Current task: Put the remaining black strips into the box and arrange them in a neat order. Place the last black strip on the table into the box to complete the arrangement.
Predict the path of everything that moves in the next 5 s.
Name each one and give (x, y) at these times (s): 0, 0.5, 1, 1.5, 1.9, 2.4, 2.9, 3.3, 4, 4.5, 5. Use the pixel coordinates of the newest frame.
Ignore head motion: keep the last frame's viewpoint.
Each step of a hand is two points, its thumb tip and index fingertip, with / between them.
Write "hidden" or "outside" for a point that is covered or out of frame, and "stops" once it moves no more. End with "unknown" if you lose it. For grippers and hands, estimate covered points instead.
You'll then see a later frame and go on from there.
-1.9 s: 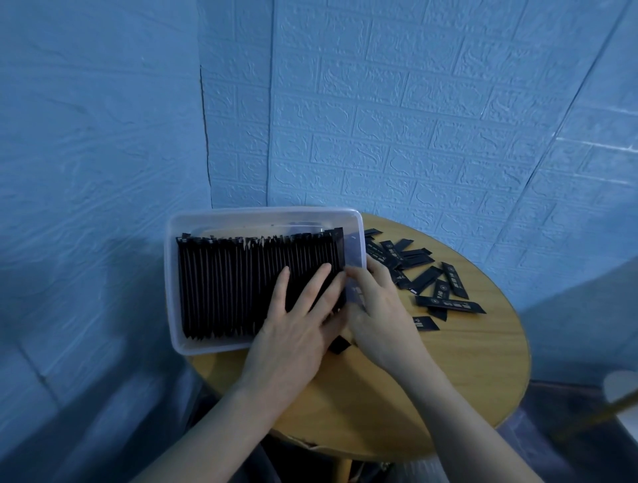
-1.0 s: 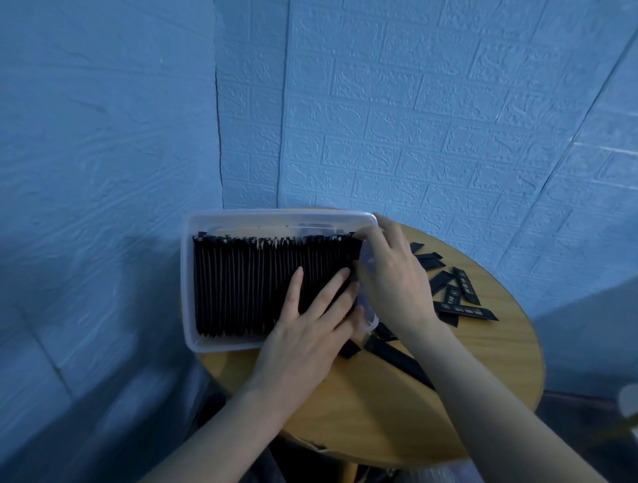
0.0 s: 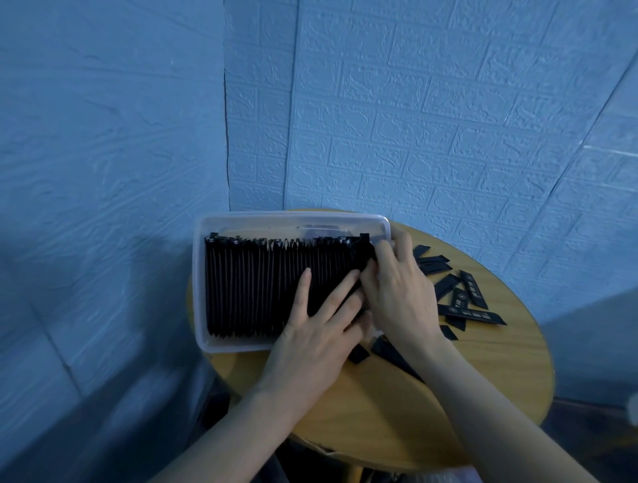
clear plastic box of black strips: (291, 280) (289, 279) (291, 278) (292, 276) (291, 280) (295, 276) (299, 272) (296, 259) (269, 252) (213, 237) (247, 256)
black strip packet with gold lettering: hidden (392, 257) (371, 271) hidden hidden hidden hidden hidden hidden hidden hidden
bunch of black strip packets: hidden hidden hidden hidden hidden hidden hidden hidden (378, 237) (378, 237) (380, 260)
left hand: (342, 330)/(361, 313) (334, 327)/(360, 308) (332, 334)/(370, 306) (339, 324)/(363, 290) (348, 319)/(368, 271) (347, 316)/(370, 271) (245, 267)/(253, 229) (231, 254)/(236, 211) (199, 236)/(178, 196) (142, 225)/(114, 195) (177, 244)/(147, 207)
right hand: (370, 263)/(376, 254) (406, 249)/(414, 259) (375, 257)/(390, 264) (377, 298)/(386, 251) (375, 303)/(387, 256) (372, 305)/(389, 260) (374, 299)/(385, 254) (372, 285)/(377, 245) (344, 258)/(342, 225) (346, 330)/(328, 297) (353, 288)/(392, 240)

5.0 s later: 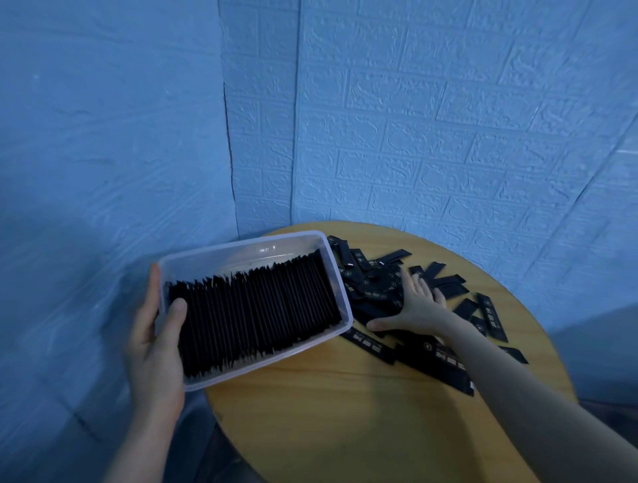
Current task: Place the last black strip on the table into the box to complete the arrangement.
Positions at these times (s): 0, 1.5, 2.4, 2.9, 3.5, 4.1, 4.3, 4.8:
clear plastic box of black strips: (253, 307) (254, 307) (268, 307) stops
bunch of black strip packets: (392, 297) (419, 303) (409, 314) (420, 347) (408, 363) stops
left hand: (181, 301)/(147, 268) (182, 305)/(151, 271) (194, 307)/(167, 271) stops
right hand: (364, 324)/(404, 265) (393, 289)/(409, 266) (387, 299)/(405, 282) (381, 326)/(386, 307) (420, 297)/(423, 289) (463, 380)/(468, 330) (478, 379)/(472, 335) (474, 338)/(463, 319)

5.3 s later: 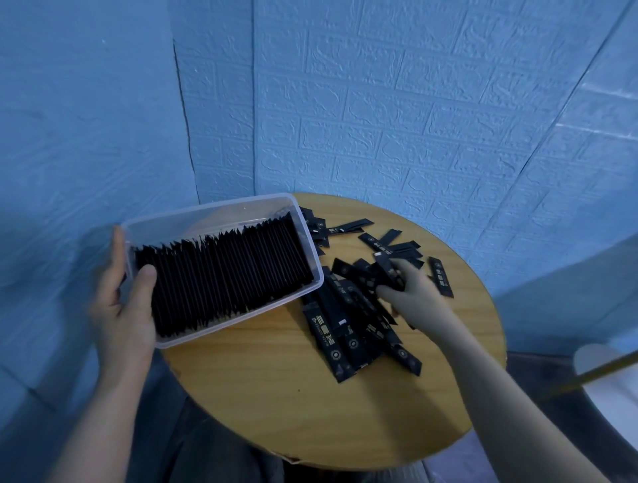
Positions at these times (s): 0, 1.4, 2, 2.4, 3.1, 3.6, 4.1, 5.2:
clear plastic box of black strips: (222, 268) (225, 269) (224, 270) (224, 270) (224, 269) (224, 284) (248, 323) (272, 299)
bunch of black strip packets: (367, 304) (399, 258) (398, 284) (383, 275) (361, 290) (327, 265) (227, 306) (243, 293)
left hand: (148, 266)/(111, 230) (149, 267)/(114, 229) (148, 269)/(113, 232) (151, 269)/(111, 233) (150, 268)/(113, 233) (150, 288)/(110, 252) (165, 321)/(126, 278) (199, 319)/(167, 268)
right hand: (378, 286)/(378, 261) (379, 264)/(384, 253) (375, 280)/(395, 249) (353, 275)/(361, 260) (334, 303)/(345, 280) (295, 281)/(303, 275) (190, 343)/(209, 311) (222, 317)/(225, 295)

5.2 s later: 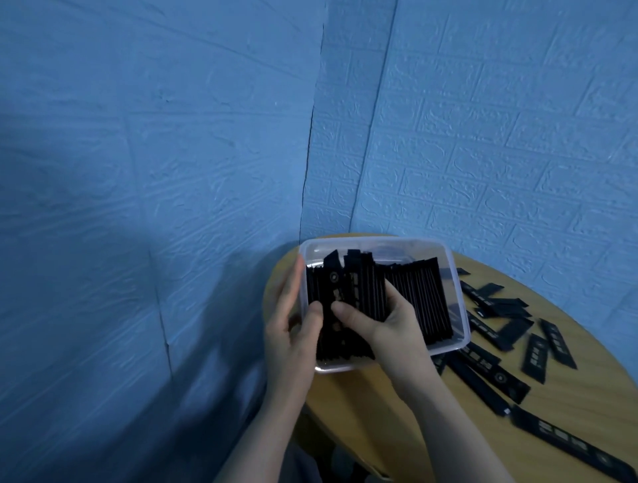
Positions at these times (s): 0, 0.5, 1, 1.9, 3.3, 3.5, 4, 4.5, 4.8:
clear plastic box of black strips: (383, 302) (392, 301) stops
bunch of black strip packets: (351, 297) (352, 302) (364, 303) (369, 306) (378, 300) (371, 300) (364, 302) (361, 301) (372, 301)
left hand: (318, 305)/(301, 257) (325, 316)/(312, 258) (339, 305)/(313, 260) (338, 307)/(312, 262) (350, 308)/(324, 258) (350, 306)/(312, 254) (339, 300)/(307, 254) (335, 303)/(307, 258) (336, 304)/(307, 259)
right hand: (335, 309)/(341, 291) (341, 311)/(342, 295) (342, 310)/(347, 292) (346, 300)/(346, 295) (361, 309)/(360, 305) (352, 309)/(351, 302) (341, 309)/(339, 297) (340, 305)/(340, 307) (352, 305)/(350, 293)

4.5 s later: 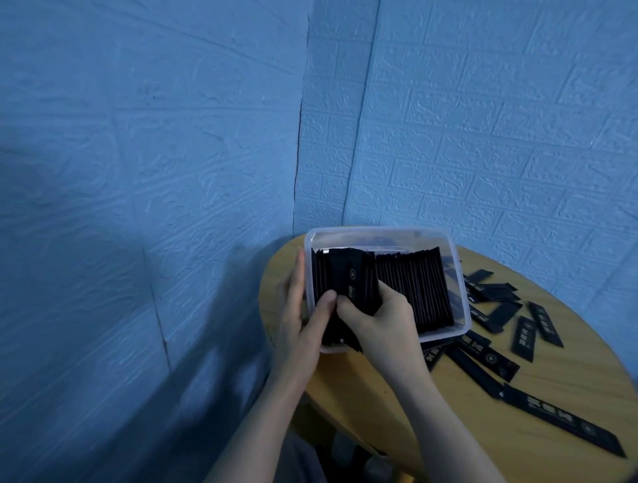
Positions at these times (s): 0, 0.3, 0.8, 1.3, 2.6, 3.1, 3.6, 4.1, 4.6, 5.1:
bunch of black strip packets: (355, 289) (365, 288) (375, 291) (363, 290) (373, 292) (376, 296) (380, 293) (366, 290) stops
left hand: (329, 291)/(300, 249) (330, 293)/(300, 250) (339, 297)/(304, 250) (332, 294)/(302, 251) (339, 300)/(301, 251) (344, 301)/(303, 249) stops
right hand: (334, 294)/(334, 295) (346, 293)/(344, 281) (356, 295)/(351, 287) (342, 291)/(346, 281) (348, 297)/(348, 291) (350, 299)/(347, 299) (365, 287)/(361, 297) (354, 298)/(354, 284) (353, 301)/(354, 291) (348, 300)/(347, 297)

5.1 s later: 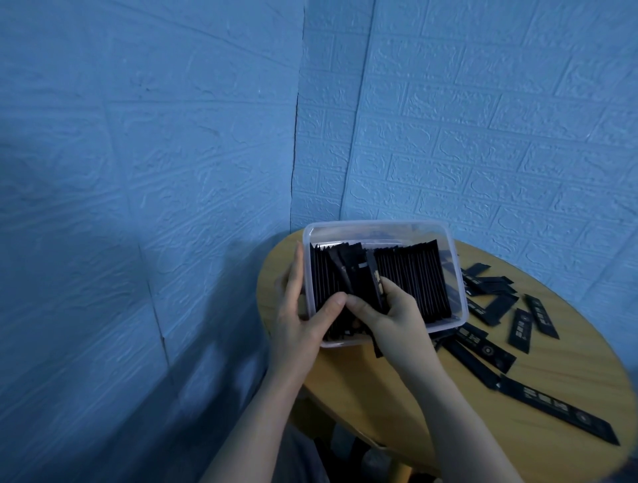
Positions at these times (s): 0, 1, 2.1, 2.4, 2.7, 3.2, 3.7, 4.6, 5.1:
bunch of black strip packets: (365, 285) (370, 283) (369, 285) (369, 286) (376, 282) (370, 280) (361, 283) (369, 293) (375, 301)
right hand: (345, 294)/(345, 291) (352, 290)/(354, 293) (353, 273)/(358, 299) (367, 275)/(370, 301) (360, 266)/(364, 286) (362, 280)/(368, 308) (362, 292)/(366, 316) (344, 281)/(355, 312) (378, 290)/(366, 307)

